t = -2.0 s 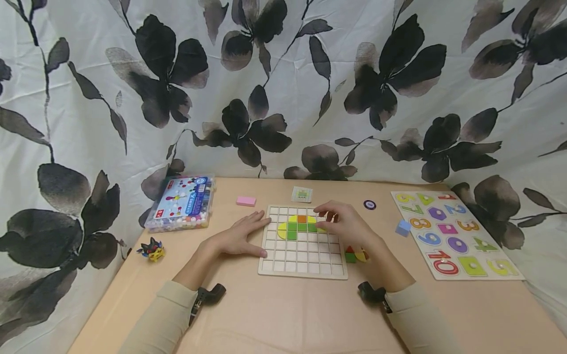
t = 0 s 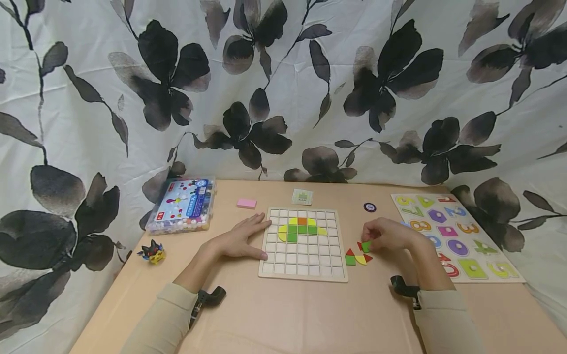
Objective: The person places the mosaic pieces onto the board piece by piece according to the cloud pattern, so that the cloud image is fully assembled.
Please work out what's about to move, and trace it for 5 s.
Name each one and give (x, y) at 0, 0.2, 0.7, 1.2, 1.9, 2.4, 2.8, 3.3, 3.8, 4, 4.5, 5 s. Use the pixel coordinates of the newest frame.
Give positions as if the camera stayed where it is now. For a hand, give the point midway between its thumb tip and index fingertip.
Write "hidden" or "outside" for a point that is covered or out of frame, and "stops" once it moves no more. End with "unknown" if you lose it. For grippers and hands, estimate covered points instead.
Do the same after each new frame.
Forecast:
green square tile: (366, 246) (360, 238) (324, 226) (305, 233) (302, 238) stops
right hand: (366, 246) (360, 238) (324, 227) (303, 237) (301, 240) (323, 230) (341, 239) (349, 260) (349, 262) (348, 263) (349, 261) (346, 255)

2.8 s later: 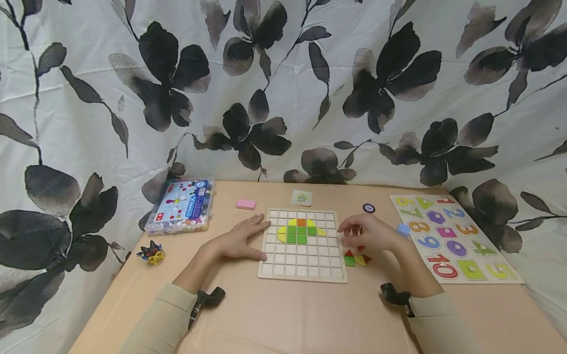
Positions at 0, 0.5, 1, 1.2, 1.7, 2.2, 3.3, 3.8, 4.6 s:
green square tile: (350, 262) (350, 262) (349, 260) (349, 260) (349, 259) (347, 255) (317, 229) (313, 236) (312, 240)
right hand: (340, 240) (348, 261) (348, 263) (347, 263) (348, 262) (345, 255) (319, 230) (314, 240) (313, 243)

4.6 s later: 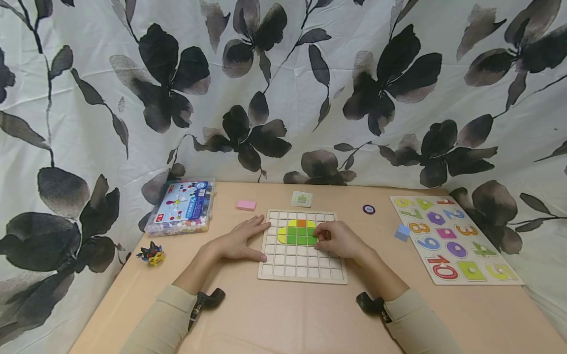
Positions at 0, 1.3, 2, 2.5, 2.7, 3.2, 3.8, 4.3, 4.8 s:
yellow quarter-circle tile: (360, 262) (360, 262) (360, 262) (359, 261) (358, 261) (358, 262) (352, 254) (343, 240) (324, 235)
right hand: (313, 244) (352, 236) (359, 263) (359, 265) (358, 266) (357, 266) (351, 258) (341, 244) (323, 235)

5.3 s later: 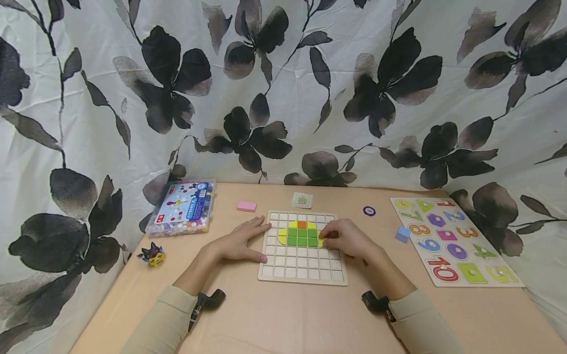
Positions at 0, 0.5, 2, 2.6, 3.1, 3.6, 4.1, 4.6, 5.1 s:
red triangle tile: hidden hidden (361, 248) (356, 242) (347, 236) (320, 234) (298, 239) (291, 249) (290, 252)
right hand: (320, 242) (319, 243) (358, 251) (355, 246) (345, 236) (321, 235) (297, 242) (291, 250) (289, 254)

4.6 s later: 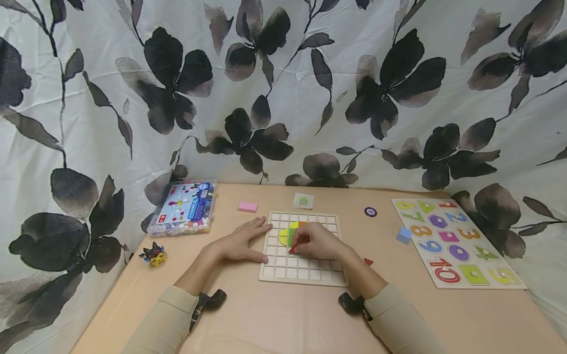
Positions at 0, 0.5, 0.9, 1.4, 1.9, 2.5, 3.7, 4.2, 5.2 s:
red triangle tile: (352, 256) (352, 256) (352, 256) (352, 256) (352, 256) (352, 256) (350, 254) (351, 252) (319, 232)
right hand: (292, 251) (290, 255) (291, 254) (303, 234) (331, 227) (349, 248) (350, 258) (350, 258) (318, 234)

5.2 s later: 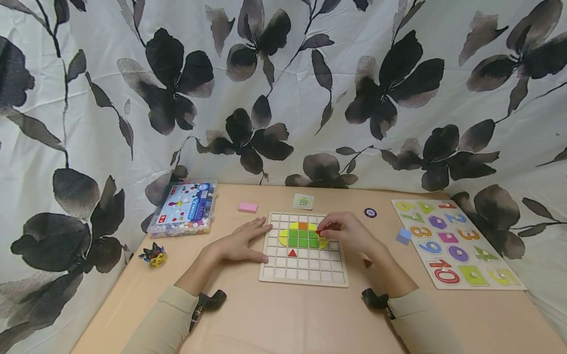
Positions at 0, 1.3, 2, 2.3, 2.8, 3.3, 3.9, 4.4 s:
red triangle tile: (319, 232) (302, 253) stops
red triangle tile: (368, 264) (368, 264) (368, 264) (368, 264) (368, 264) (368, 264) (367, 262) (358, 253)
right hand: (318, 234) (300, 256) (300, 257) (303, 250) (326, 235) (358, 248) (365, 264) (359, 255)

